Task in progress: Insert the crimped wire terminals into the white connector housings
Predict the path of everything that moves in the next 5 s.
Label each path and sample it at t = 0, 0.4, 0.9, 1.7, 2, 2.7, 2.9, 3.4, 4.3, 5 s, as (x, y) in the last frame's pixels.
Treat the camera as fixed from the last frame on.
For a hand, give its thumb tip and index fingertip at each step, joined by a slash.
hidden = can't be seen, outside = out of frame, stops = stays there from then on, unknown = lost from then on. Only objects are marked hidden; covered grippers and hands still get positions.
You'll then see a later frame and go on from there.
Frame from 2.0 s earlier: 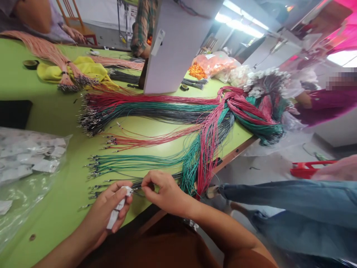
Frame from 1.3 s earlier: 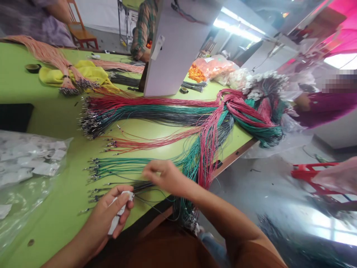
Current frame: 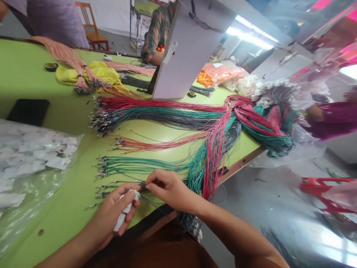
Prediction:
white connector housing: hidden hidden hidden hidden hidden (129, 207) (134, 203) (139, 209) (133, 193) (132, 195)
red crimped wire: (144, 185) (143, 189) (144, 192) (141, 197) (141, 197) hidden hidden hidden hidden hidden
black crimped wire: hidden hidden hidden hidden hidden (153, 184) (157, 183) (154, 204) (144, 193) (139, 197)
left hand: (137, 189)/(137, 189) (136, 191)/(138, 189) (137, 192)/(138, 191) (140, 196)/(141, 193) (140, 194)/(141, 191) (134, 201)/(136, 208) (139, 203)/(142, 199) (143, 209)/(146, 209) (134, 187)/(135, 188) (137, 191)/(135, 193)
right hand: (147, 185)/(145, 189) (150, 193)/(146, 194) (151, 190)/(151, 195) (144, 195)/(145, 202) (144, 194)/(145, 201) (157, 180)/(158, 186) (162, 178)/(160, 182) (158, 202)/(156, 209) (152, 189)/(149, 197) (142, 192)/(140, 199)

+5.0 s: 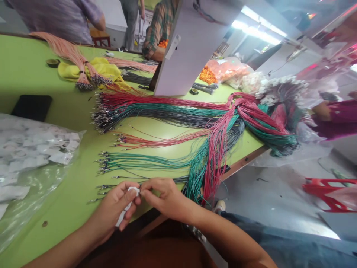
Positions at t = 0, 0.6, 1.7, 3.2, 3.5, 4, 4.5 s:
black crimped wire: (141, 193) (153, 196) (145, 195) (154, 190) (156, 192) (152, 196) (146, 195)
green crimped wire: hidden (151, 169) (144, 188) (155, 200) (157, 201) (150, 197) (148, 196)
red crimped wire: hidden hidden hidden (162, 143) (146, 162) (146, 183) (143, 189)
left hand: (139, 186)/(137, 188) (139, 184)/(139, 180) (138, 186)/(137, 187) (138, 183)/(137, 184) (139, 184)/(139, 185) (137, 184)/(138, 185) (142, 186)/(141, 187)
right hand: (144, 188)/(142, 195) (158, 171)/(155, 176) (148, 184)/(148, 191) (170, 136)/(169, 141) (155, 160)/(152, 164) (152, 180)/(151, 186) (148, 185)/(149, 192)

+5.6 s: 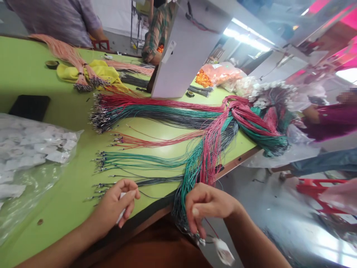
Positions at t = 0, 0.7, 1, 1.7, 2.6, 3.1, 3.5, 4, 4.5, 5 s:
white connector housing: hidden (135, 193) (135, 195) (131, 188) (130, 185) (131, 186) (132, 189) (133, 191) (133, 190) (129, 188)
black crimped wire: hidden (153, 180) (156, 178) (148, 175) (139, 184) (137, 185) (135, 190) (149, 196) stops
green crimped wire: hidden hidden hidden hidden hidden hidden hidden (149, 163) (146, 167) (126, 200)
left hand: (138, 190)/(135, 190) (138, 191)/(139, 189) (137, 190)/(138, 192) (132, 181)/(134, 179) (130, 178)/(132, 182) (130, 179)/(132, 182) (133, 182)/(132, 191) (134, 184)/(134, 187) stops
right hand: (194, 212)/(196, 225) (158, 177)/(158, 182) (164, 176)/(160, 180) (156, 175)/(154, 180) (145, 182)/(144, 188) (144, 184)/(143, 191) (137, 188)/(137, 197) (154, 168)/(155, 173) (153, 168)/(153, 173) (134, 196)/(132, 200)

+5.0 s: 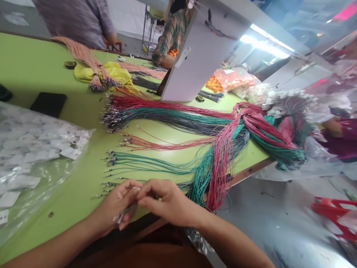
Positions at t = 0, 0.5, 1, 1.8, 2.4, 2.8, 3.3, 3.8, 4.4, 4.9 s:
white connector housing: (120, 217) (122, 213) (123, 215) (122, 214) (122, 214) (121, 214) (123, 215) (124, 214) (146, 211) (144, 206)
green crimped wire: (134, 203) (149, 186) (145, 192) (159, 207) (159, 210) (154, 207) (151, 204) hidden hidden hidden
red crimped wire: hidden hidden hidden (168, 147) (150, 170) (148, 185) (146, 191) (144, 191) hidden hidden
black crimped wire: hidden hidden hidden hidden hidden hidden hidden hidden (155, 186) (166, 189)
left hand: (140, 186)/(141, 190) (140, 183)/(140, 186) (141, 186)/(141, 189) (141, 183)/(141, 187) (141, 185)/(141, 188) (141, 185)/(142, 187) (141, 185)/(142, 188) (144, 186)/(142, 193) (152, 210)/(151, 207) (147, 207)/(152, 205)
right hand: (142, 200)/(140, 204) (156, 184)/(154, 189) (150, 189)/(148, 194) (174, 143)/(174, 148) (162, 169)/(161, 173) (155, 183)/(154, 188) (153, 187)/(152, 194) (147, 188)/(147, 195) (161, 186)/(161, 190) (173, 188)/(173, 194)

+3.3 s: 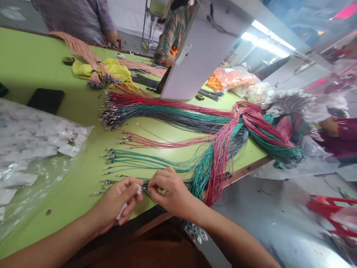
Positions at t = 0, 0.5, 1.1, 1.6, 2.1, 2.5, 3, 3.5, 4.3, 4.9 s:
white connector housing: (122, 212) (123, 212) (145, 208) (143, 203) (138, 191) (136, 186) (137, 186) (137, 186) (138, 192) (140, 189)
black crimped wire: hidden hidden (154, 183) (166, 187) (138, 225) (148, 182) (148, 186) (148, 186) (145, 191) (157, 197)
left hand: (140, 182)/(141, 185) (143, 184)/(141, 190) (152, 207)/(150, 204) (147, 204)/(152, 202) (142, 191)/(142, 185) (140, 184)/(141, 181) (137, 183)/(140, 182) (140, 185)/(141, 183) (142, 191)/(142, 187) (144, 184)/(132, 165)
right hand: (153, 185)/(151, 192) (146, 186)/(146, 193) (160, 183)/(160, 188) (172, 185)/(172, 191) (160, 215)/(156, 218) (155, 180)/(152, 184) (157, 182)/(154, 189) (157, 183)/(153, 191) (151, 185)/(150, 193) (174, 165)/(171, 168)

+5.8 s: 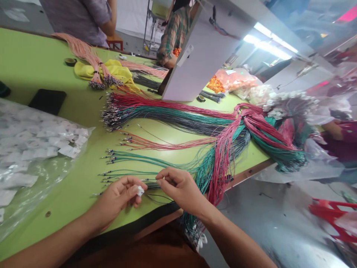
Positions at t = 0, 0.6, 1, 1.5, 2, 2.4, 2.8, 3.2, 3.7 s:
green crimped wire: (152, 179) (149, 191) (148, 189) (144, 190) (160, 189) (160, 196) (152, 195) (151, 195) hidden
red crimped wire: hidden hidden hidden hidden (167, 146) (167, 149) (147, 182) (150, 190) (146, 194)
right hand: (160, 178)/(157, 182) (158, 188)/(154, 196) (156, 187)/(154, 194) (146, 187)/(147, 200) (172, 142)/(171, 146) (174, 151)/(170, 154) (153, 183)/(151, 187) (158, 188)/(157, 194) (153, 189)/(153, 197)

